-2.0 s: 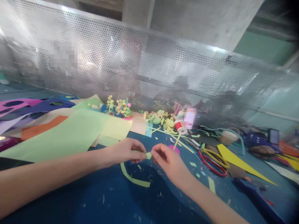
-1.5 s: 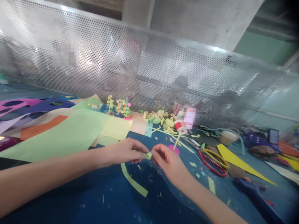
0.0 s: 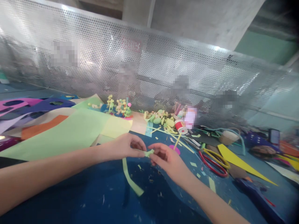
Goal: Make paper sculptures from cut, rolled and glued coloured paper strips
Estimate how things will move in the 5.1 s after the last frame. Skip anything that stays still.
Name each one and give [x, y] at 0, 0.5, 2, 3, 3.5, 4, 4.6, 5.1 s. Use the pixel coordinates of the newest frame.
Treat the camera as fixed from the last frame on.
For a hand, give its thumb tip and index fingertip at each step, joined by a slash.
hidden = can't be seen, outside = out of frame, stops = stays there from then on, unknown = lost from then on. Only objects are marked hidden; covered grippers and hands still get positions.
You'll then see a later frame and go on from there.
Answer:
light green paper strip: [126, 172] [143, 152] [148, 158] [146, 157] [150, 151] [135, 159] stops
left hand: [147, 155]/[146, 153] [149, 162]/[150, 151] [149, 158]/[148, 160] [149, 155]/[147, 160] [151, 154]/[148, 157] [150, 152]/[148, 158] stops
right hand: [150, 155]/[149, 150] [149, 155]/[152, 151] [150, 154]/[151, 158] [148, 157]/[149, 157] [150, 154]/[151, 152] [150, 156]/[150, 153] [152, 157]/[149, 154] [152, 157]/[149, 155]

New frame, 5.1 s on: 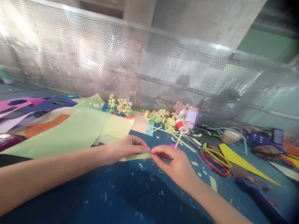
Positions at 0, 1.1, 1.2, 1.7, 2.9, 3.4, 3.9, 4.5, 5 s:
light green paper strip: [136, 157] [140, 165] [144, 173] [162, 173] [164, 174] [137, 158] [160, 153] [162, 146] [152, 150]
left hand: [152, 149]/[150, 155] [152, 143]/[152, 145] [151, 144]/[152, 146] [152, 149]/[153, 148] [152, 149]/[151, 151] stops
right hand: [154, 155]/[150, 153] [156, 151]/[154, 150] [156, 150]/[155, 150] [155, 150]/[155, 143] [153, 148]/[153, 149] [156, 148]/[158, 150] [156, 149]/[152, 148] [155, 150]/[152, 149] [156, 149]/[158, 141]

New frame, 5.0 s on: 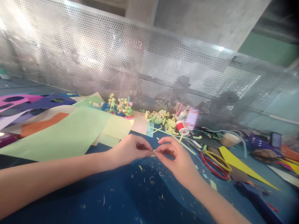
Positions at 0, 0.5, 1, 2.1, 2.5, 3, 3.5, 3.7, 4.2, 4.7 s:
light green paper strip: [154, 153] [154, 152] [153, 156] [151, 160] [148, 158] [155, 177] [158, 172] [159, 168] [174, 165] [173, 165]
right hand: [157, 152]/[160, 144] [159, 155]/[156, 150] [158, 151]/[160, 146] [158, 151]/[159, 148] [157, 155]/[155, 148] [158, 153]/[157, 153] [157, 151]/[159, 151] [156, 151]/[159, 149] [156, 149]/[158, 150] [155, 152]/[155, 152]

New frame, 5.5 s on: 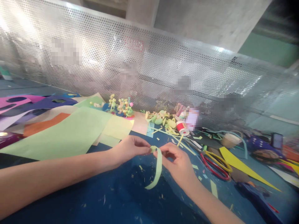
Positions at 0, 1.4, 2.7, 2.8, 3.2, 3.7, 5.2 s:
light green paper strip: [159, 167] [152, 156] [150, 159] [165, 161] [158, 151] [162, 157] [163, 161]
left hand: [152, 150]/[152, 152] [155, 150]/[154, 151] [156, 151]/[155, 150] [156, 151]/[155, 150] [155, 155]/[155, 154] [154, 154]/[152, 156] [154, 154]/[152, 158]
right hand: [156, 154]/[157, 155] [157, 149]/[155, 150] [157, 151]/[159, 148] [156, 152]/[158, 150] [156, 150]/[157, 154] stops

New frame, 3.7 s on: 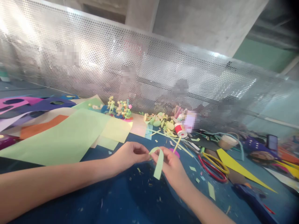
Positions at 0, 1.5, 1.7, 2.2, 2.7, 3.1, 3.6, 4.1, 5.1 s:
light green paper strip: [160, 159] [161, 163] [162, 163] [161, 164] [165, 165] [165, 161] [160, 144] [150, 148] [147, 159]
left hand: [152, 156]/[150, 158] [152, 156]/[150, 160] [152, 157]/[150, 161] [152, 157]/[149, 160] [152, 157]/[149, 160] [151, 156]/[150, 160] [149, 154]/[149, 157] [150, 156]/[151, 159] [149, 150]/[148, 154]

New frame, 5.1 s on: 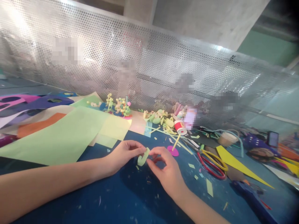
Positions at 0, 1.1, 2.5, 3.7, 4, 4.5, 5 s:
light green paper strip: [144, 158] [145, 156] [148, 153] [147, 153] [150, 153] [149, 149] [151, 151]
left hand: [146, 149]/[146, 152] [148, 155]/[148, 157] [145, 158]/[149, 158] [147, 153]/[146, 153] [148, 155]/[146, 154] [148, 159]/[146, 158] [148, 158]/[148, 160]

